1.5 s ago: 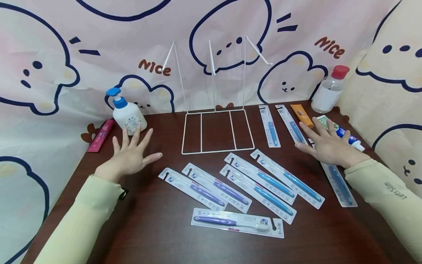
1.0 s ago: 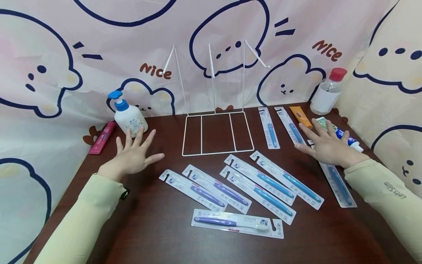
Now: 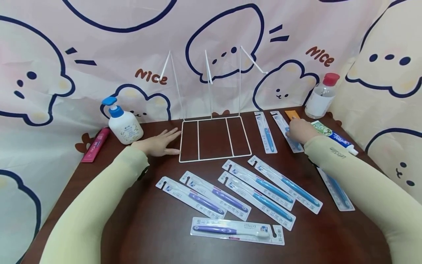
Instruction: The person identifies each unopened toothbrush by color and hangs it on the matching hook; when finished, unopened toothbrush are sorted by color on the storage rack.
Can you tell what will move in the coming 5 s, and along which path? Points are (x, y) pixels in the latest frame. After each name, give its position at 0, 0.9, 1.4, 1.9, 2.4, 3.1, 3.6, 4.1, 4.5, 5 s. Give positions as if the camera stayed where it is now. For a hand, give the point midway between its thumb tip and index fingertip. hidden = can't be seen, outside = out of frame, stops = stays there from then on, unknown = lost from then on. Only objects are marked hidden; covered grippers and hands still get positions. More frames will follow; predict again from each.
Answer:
packaged blue toothbrush: (286, 131) (284, 131) (286, 132) (288, 133) (288, 111) (269, 102) (254, 91) (246, 79) (244, 77) (240, 78)
right hand: (285, 134) (229, 117) unknown

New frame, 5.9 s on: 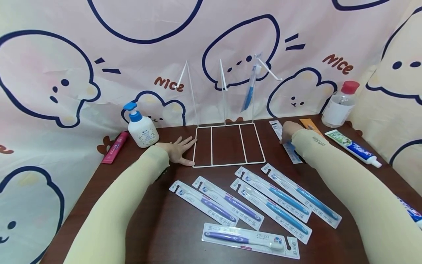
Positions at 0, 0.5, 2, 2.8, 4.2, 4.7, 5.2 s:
packaged blue toothbrush: (286, 142) (294, 135) (282, 109) (264, 90) (258, 88) stops
packaged blue toothbrush: (351, 195) (351, 195) (351, 195) (351, 195) (351, 195) (349, 187) (337, 185)
right hand: (279, 139) (287, 134) (273, 105) (257, 86) (294, 121) (337, 173) (328, 185)

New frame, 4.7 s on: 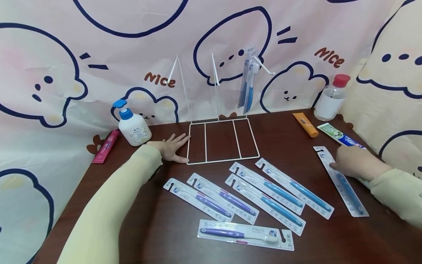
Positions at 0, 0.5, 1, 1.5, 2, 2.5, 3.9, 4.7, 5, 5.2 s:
packaged blue toothbrush: (341, 180) (330, 179) (321, 179) (319, 179) (307, 146) (287, 114) (258, 88) (253, 87) stops
right hand: (329, 166) (321, 178) (307, 169) (307, 173) (298, 144) (277, 115) (250, 84) (257, 104) (264, 130) (269, 148)

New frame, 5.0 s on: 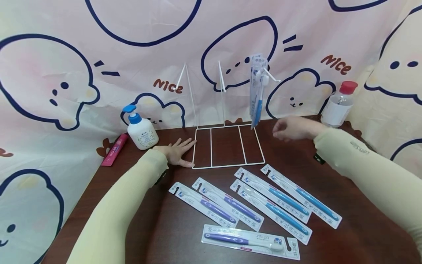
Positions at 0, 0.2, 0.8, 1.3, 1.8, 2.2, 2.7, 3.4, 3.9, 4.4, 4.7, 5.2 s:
packaged blue toothbrush: (301, 196) (301, 196) (302, 195) (304, 193) (306, 191) (304, 163) (284, 116) (273, 109) (266, 100) (267, 99) (263, 100) (263, 100)
right hand: (270, 135) (275, 153) (281, 184) (286, 185) (287, 182) (291, 157) (280, 112) (268, 103) (262, 93) (262, 95) (263, 102) (269, 112)

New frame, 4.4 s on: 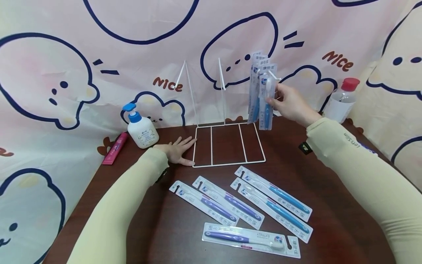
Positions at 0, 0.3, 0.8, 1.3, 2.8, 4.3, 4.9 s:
packaged blue toothbrush: (274, 192) (274, 192) (274, 192) (273, 193) (295, 125) (273, 107) (270, 104)
right hand: (262, 93) (263, 100) (269, 110) (256, 177) (285, 124) (264, 103) (261, 101)

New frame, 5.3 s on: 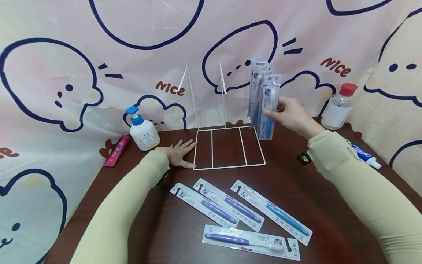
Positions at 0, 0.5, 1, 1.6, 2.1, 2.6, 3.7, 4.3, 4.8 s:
packaged blue toothbrush: (272, 211) (272, 211) (272, 211) (272, 211) (282, 202) (279, 150) (274, 114) (271, 110) (269, 109)
right hand: (261, 104) (260, 109) (267, 135) (255, 199) (263, 193) (275, 145) (275, 108) (273, 107) (273, 112)

